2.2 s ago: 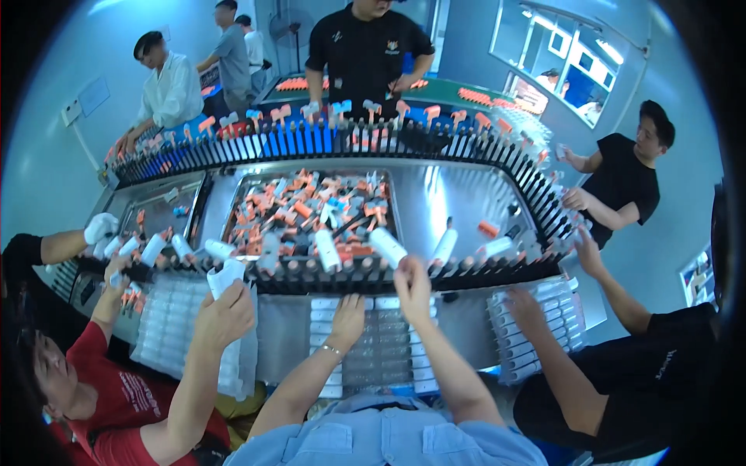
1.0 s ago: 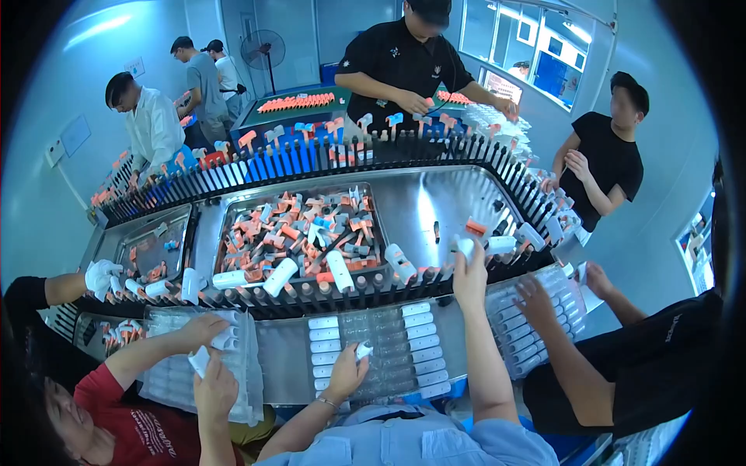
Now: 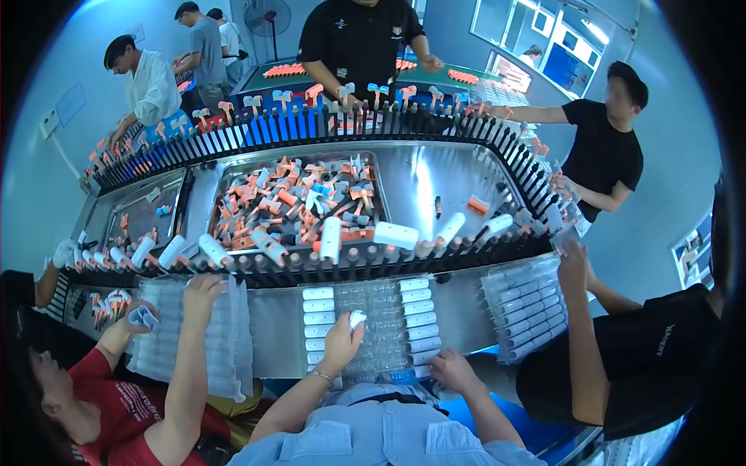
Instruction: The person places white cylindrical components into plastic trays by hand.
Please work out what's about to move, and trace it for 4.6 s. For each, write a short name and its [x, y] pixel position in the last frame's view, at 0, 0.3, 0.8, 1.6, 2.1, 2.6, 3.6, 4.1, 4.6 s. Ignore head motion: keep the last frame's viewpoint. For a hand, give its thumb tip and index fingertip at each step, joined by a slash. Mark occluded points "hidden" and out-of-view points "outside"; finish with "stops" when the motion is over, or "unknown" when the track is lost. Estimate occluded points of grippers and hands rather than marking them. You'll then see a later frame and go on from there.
white cylindrical component: [356, 319] [365, 317] [385, 315] [392, 307] [458, 248] [423, 209] [289, 235] stops
white cylindrical component: [425, 370] [428, 365] [474, 265] [384, 224] [319, 232] [319, 232] [319, 232] hidden hidden
white cylindrical component: [425, 356] [425, 356] [425, 356] [425, 356] [425, 356] [429, 342] [501, 210] [455, 215] [398, 221]
white cylindrical component: [425, 344] [425, 344] [425, 344] [425, 344] [425, 344] [425, 344] [425, 344] [425, 344] [427, 321]
left hand: [362, 326]/[352, 314] [364, 323]/[353, 312] [372, 320]/[361, 310] [376, 316]/[365, 306] [415, 254]/[410, 249] [382, 217]/[363, 215] [342, 342]/[331, 326] [363, 338]/[362, 333] [363, 372]/[361, 359]
right hand: [432, 371]/[429, 364] [434, 371]/[432, 359] [471, 270]/[469, 257] [382, 247]/[381, 214] [446, 328]/[445, 324] [440, 345]/[434, 336] [500, 217]/[504, 203] [456, 231]/[468, 208] [438, 322]/[435, 312]

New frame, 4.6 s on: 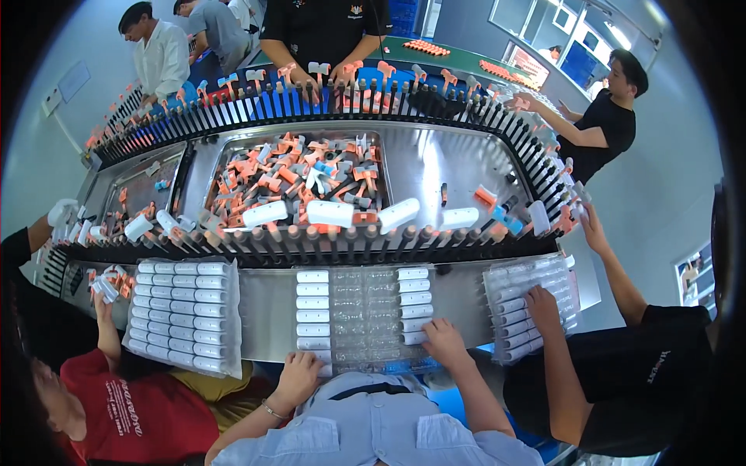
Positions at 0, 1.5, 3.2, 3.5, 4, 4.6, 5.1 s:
white cylindrical component: [415, 338] [472, 218] [100, 230] stops
white cylindrical component: [319, 369] [323, 211] [149, 218] [149, 218] [149, 218] hidden hidden
white cylindrical component: [416, 325] [416, 325] [473, 264] [462, 196] [152, 218] stops
white cylindrical component: [319, 356] [319, 356] [342, 319] [339, 316] [331, 315] [381, 205] [310, 207]
white cylindrical component: [416, 311] [416, 311] [416, 311] [416, 311] [416, 311] [416, 311] [408, 294]
left hand: [322, 379]/[322, 364] [331, 216]/[314, 202] [347, 325]/[338, 311] [347, 321]/[339, 310] [345, 319]/[338, 309] [400, 206]/[383, 203] [331, 211]/[313, 201]
right hand: [426, 342]/[425, 330] [455, 225]/[473, 210] [460, 284]/[465, 263] [474, 217]/[469, 194] [409, 248]/[424, 219] [416, 312]/[418, 302] [407, 305]/[418, 292]

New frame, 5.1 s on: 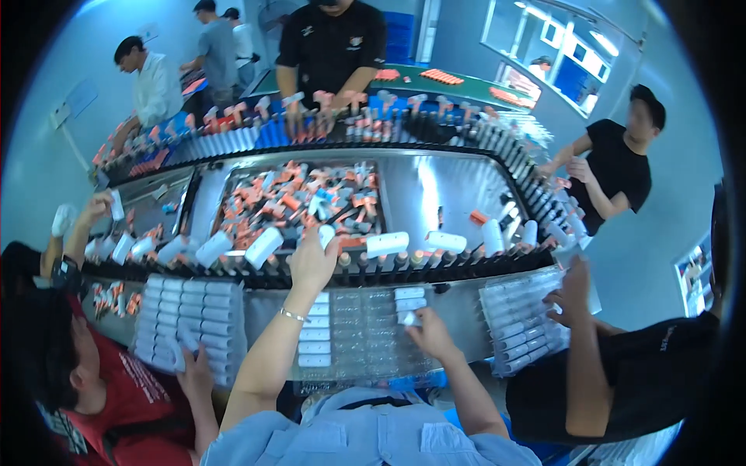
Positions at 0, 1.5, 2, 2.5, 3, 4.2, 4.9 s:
white cylindrical component: [325, 236] [193, 240] [193, 240] [193, 240] hidden hidden hidden
white cylindrical component: [314, 360] [350, 332] stops
left hand: [336, 240]/[318, 230] [353, 334]/[346, 327] [360, 337]/[348, 329] [360, 338]/[348, 328] stops
right hand: [407, 328]/[417, 316] [409, 307]/[413, 302] [408, 306]/[411, 303] [407, 306]/[411, 304] [406, 308]/[411, 305] [417, 312]/[416, 312] [413, 319]/[412, 318]

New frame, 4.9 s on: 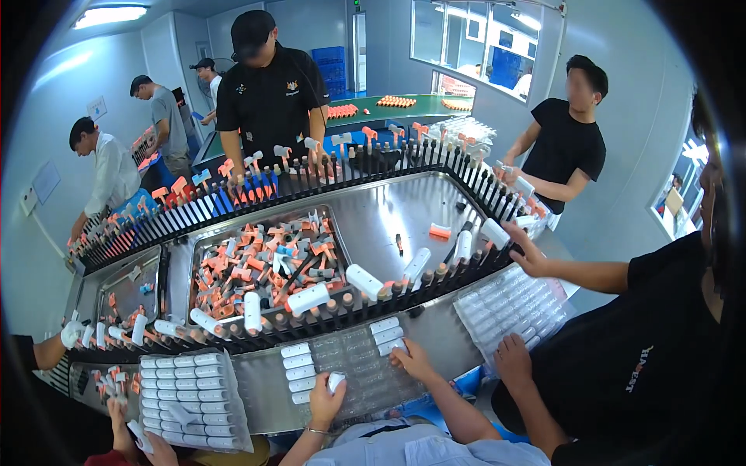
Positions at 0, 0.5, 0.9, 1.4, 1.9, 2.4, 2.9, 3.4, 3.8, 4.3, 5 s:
white cylindrical component: [393, 346] [393, 347] [393, 346] [392, 348] [393, 348] [394, 345] [466, 267] [390, 254] [355, 276] [295, 300] [295, 300]
right hand: [394, 349]/[393, 348] [393, 350]/[393, 351] [391, 351]/[392, 352] [391, 353]/[392, 351] [391, 352]/[393, 351] [396, 347]/[398, 343] [456, 264]/[466, 257] [386, 259]/[394, 251] [348, 285]/[357, 266] [400, 347]/[397, 340] [396, 344]/[403, 329]

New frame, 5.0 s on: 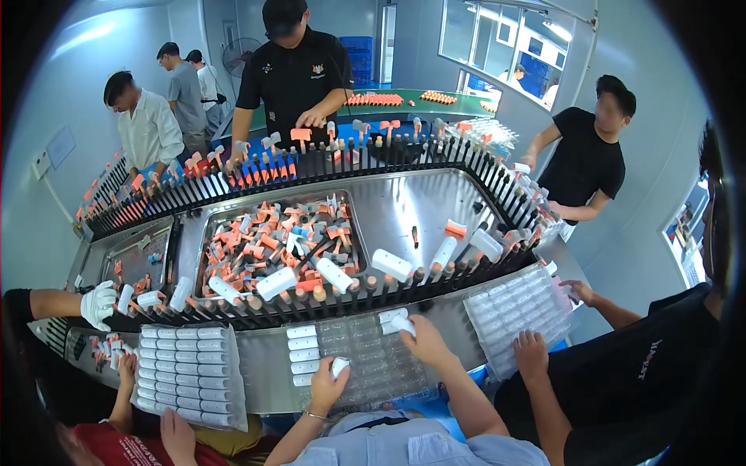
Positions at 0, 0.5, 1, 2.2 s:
white cylindrical component: [339, 367] [339, 367] [339, 368] [398, 311]
white cylindrical component: [403, 325] [494, 250] hidden [331, 274]
left hand: [349, 369]/[335, 360] [347, 369]/[334, 360] [347, 370]/[334, 362] [429, 321]/[418, 299]
right hand: [404, 335]/[412, 320] [496, 259]/[497, 238] [407, 246]/[424, 253] [400, 324]/[404, 310]

